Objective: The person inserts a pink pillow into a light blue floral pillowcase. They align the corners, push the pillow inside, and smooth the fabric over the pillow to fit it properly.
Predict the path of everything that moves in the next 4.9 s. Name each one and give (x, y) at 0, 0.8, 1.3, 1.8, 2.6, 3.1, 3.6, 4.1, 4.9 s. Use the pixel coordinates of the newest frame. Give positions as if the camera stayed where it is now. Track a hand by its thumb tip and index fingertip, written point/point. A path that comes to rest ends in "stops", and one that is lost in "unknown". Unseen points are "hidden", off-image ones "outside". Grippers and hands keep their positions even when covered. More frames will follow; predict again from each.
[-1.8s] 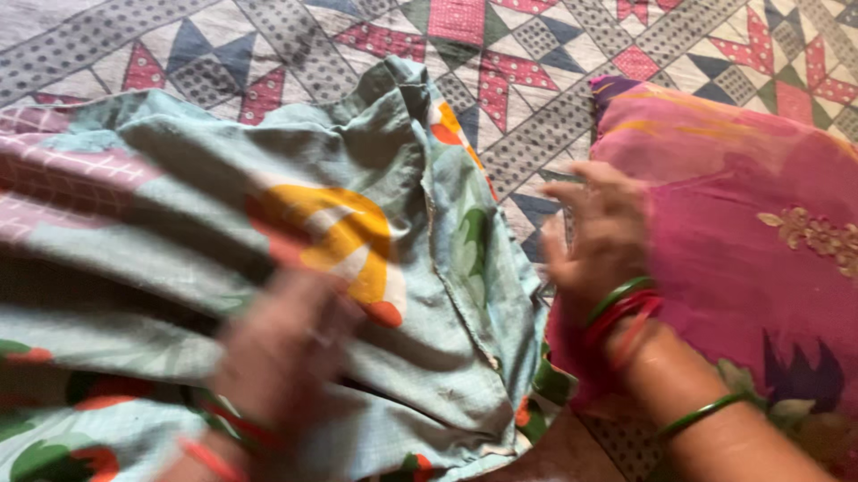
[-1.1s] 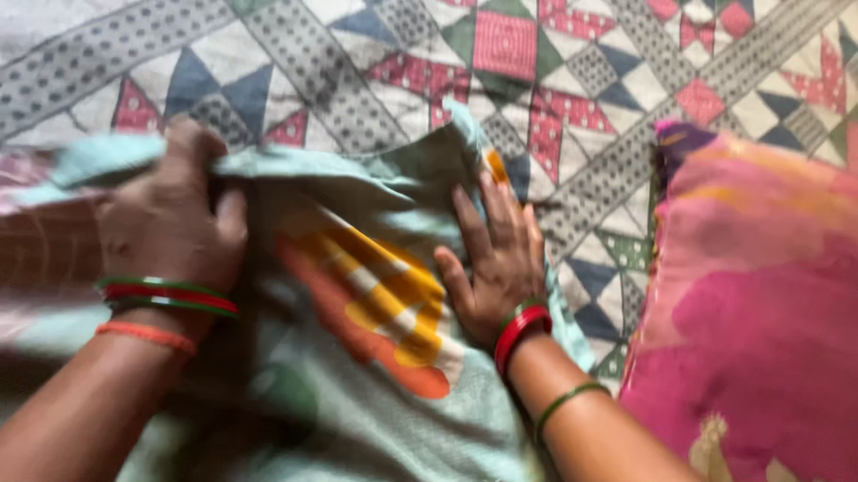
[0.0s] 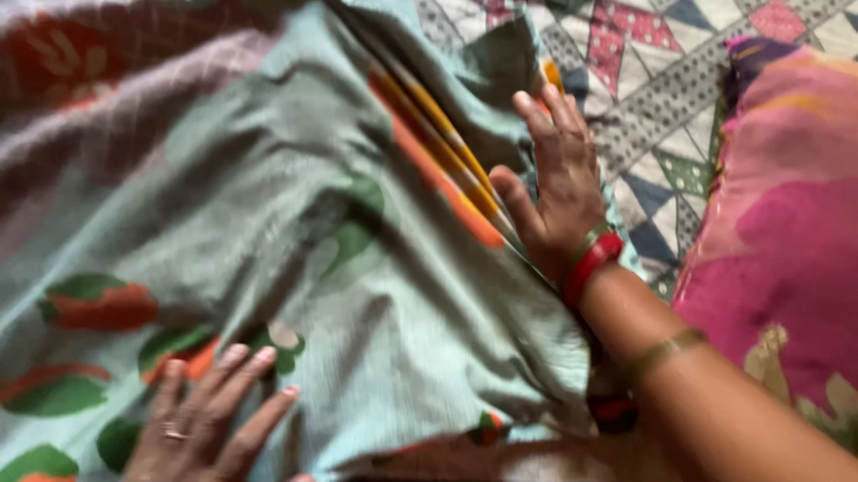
pink embroidered pillow: (791, 241) (791, 241) (791, 241) (791, 241) (791, 241) outside (856, 381) (829, 396) (711, 376)
light blue floral pillowcase: (255, 234) (274, 342) (306, 274) (419, 207) (425, 226) (438, 228) (444, 257) stops
right hand: (494, 184)/(520, 113) outside (535, 274)/(545, 238) (542, 272)/(556, 224) (630, 280)/(646, 233) (717, 187)/(829, 116) (785, 188)/outside outside (714, 195)/(735, 185)

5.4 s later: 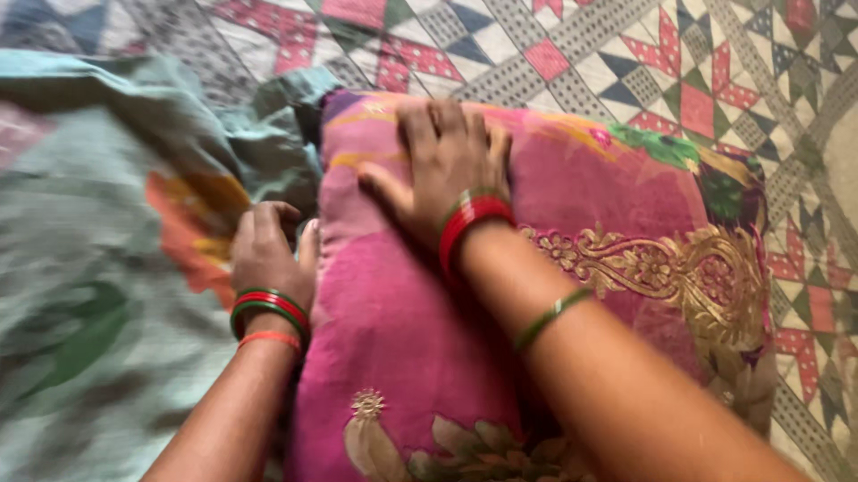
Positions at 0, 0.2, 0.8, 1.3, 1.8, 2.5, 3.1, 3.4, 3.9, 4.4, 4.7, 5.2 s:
pink embroidered pillow: (536, 295) (544, 301) (553, 297) (553, 258) (521, 268) (493, 263) (505, 253) (514, 246) (505, 272) (526, 256) (533, 261) (512, 261)
light blue floral pillowcase: (121, 274) (169, 260) (190, 250) (153, 251) (102, 254) (88, 248) (127, 211) (155, 180) (136, 220) (130, 224) (148, 233) (102, 244)
left hand: (315, 222)/(289, 213) (319, 226)/(281, 209) (314, 234)/(282, 214) (305, 238)/(284, 220) (264, 225)/(271, 224) (241, 133)/(232, 134) (262, 50)/(251, 54) (349, 63)/(340, 54) (322, 183)/(314, 111) (322, 204)/(294, 131) (317, 204)/(304, 145) (263, 302)/(232, 262)
right hand: (364, 173)/(411, 111) (387, 129)/(442, 77) (390, 147)/(462, 97) (470, 73)/(502, 41) (344, 126)/(379, 59) (338, 154)/(342, 103) (331, 151)/(335, 107) (338, 162)/(346, 111) (319, 122)/(324, 72) (346, 295)/(358, 208) (341, 311)/(352, 224) (332, 301)/(329, 229)

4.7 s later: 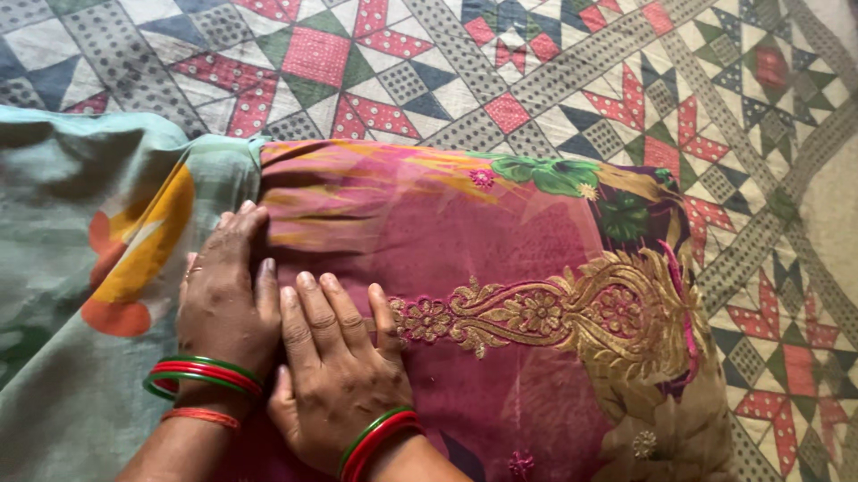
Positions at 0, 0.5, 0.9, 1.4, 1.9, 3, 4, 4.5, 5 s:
pink embroidered pillow: (469, 328) (451, 326) (437, 343) (439, 374) (444, 364) (438, 368) (441, 372) (467, 349) (479, 339)
light blue floral pillowcase: (94, 301) (43, 316) outside outside outside outside (39, 453) (43, 443) (112, 350)
left hand: (271, 264)/(257, 208) (210, 366)/(178, 327) (177, 408)/(173, 394) (171, 413)/(180, 406) (172, 475)/(188, 446) outside outside (260, 354)/(206, 323) (261, 299)/(229, 285)
right hand: (284, 376)/(294, 289) (277, 366)/(272, 294) (274, 352)/(259, 286) outside/(180, 461) outside outside outside/(288, 474) (323, 388)/(313, 344) (322, 311)/(340, 236)

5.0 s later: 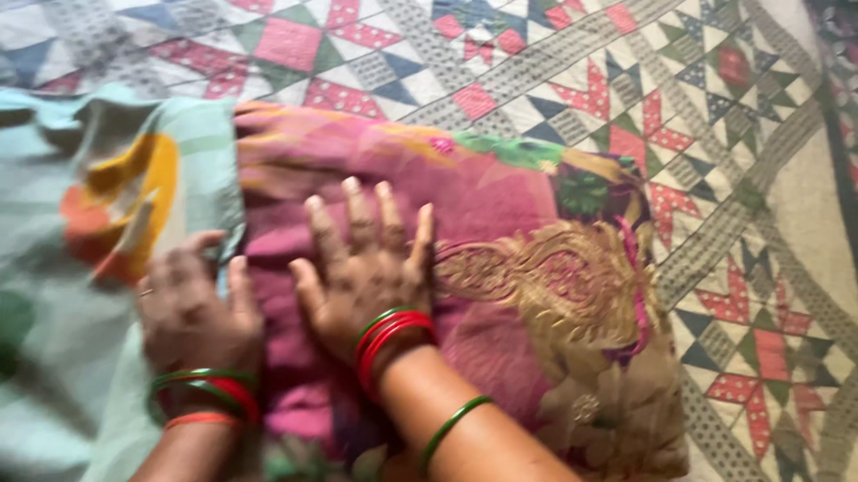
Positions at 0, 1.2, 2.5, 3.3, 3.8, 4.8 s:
pink embroidered pillow: (442, 295) (393, 247) (409, 209) (394, 269) (359, 274) (420, 326)
light blue floral pillowcase: (101, 288) (107, 200) (155, 194) (155, 169) (85, 240) (147, 359)
left hand: (243, 255)/(213, 239) (264, 148)/(223, 120) (278, 74)/(268, 77) (377, 77)/(358, 82) (225, 271)/(186, 261) (317, 397)/(282, 405)
right hand: (297, 265)/(316, 195) (279, 182)/(296, 134) (279, 125)/(298, 93) (291, 173)/(298, 144) (249, 220)/(264, 144) (343, 479)/(344, 374)

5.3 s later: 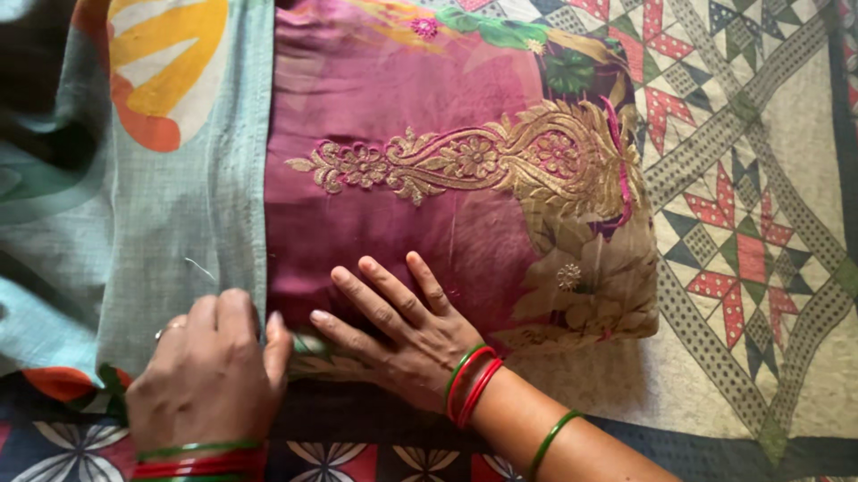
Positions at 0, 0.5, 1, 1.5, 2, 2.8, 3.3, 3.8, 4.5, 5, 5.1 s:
pink embroidered pillow: (395, 174) (395, 160) (381, 184) (376, 200) (404, 160) (342, 169) (317, 141) (317, 128) (310, 128) (312, 137) (308, 125)
light blue floral pillowcase: (114, 187) (104, 182) (124, 206) (135, 209) (175, 182) (116, 156) (89, 89) (62, 58) (48, 28) (73, 44) (74, 43)
left hand: (275, 316)/(235, 327) (266, 339)/(238, 353) (311, 373)/(287, 361) (364, 369)/(339, 363) (336, 354)/(319, 353) (314, 194)/(297, 213) (292, 187)/(277, 198) (308, 184)/(292, 191) outside outside outside
right hand: (355, 365)/(312, 310) (332, 335)/(339, 322) (325, 317)/(330, 310) (308, 318)/(325, 303) (335, 314)/(345, 303) (310, 203)/(311, 112) (288, 185)/(278, 95) (303, 181)/(295, 90) outside outside outside

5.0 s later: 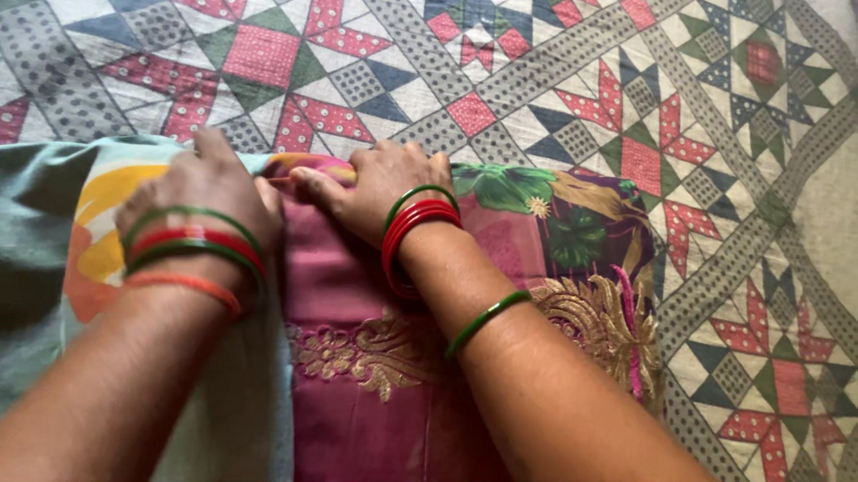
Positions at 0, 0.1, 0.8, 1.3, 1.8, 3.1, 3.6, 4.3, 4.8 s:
pink embroidered pillow: (362, 348) (360, 345) (387, 376) (328, 382) (321, 383) (339, 398) (355, 413) (375, 447) (386, 434)
light blue floral pillowcase: (114, 328) (114, 323) (127, 317) (96, 353) (97, 366) (76, 470) outside outside outside
left hand: (265, 187)/(205, 163) (260, 176)/(200, 150) (356, 146)/(342, 156) (300, 309)/(242, 300) (304, 393)/(267, 410) (282, 379)/(254, 392) outside outside outside
right hand: (301, 181)/(359, 177) (299, 185)/(355, 177) (310, 279)/(315, 244) (312, 325)/(326, 229) (335, 402)/(345, 312) (346, 394)/(365, 325) outside/(398, 468) outside outside

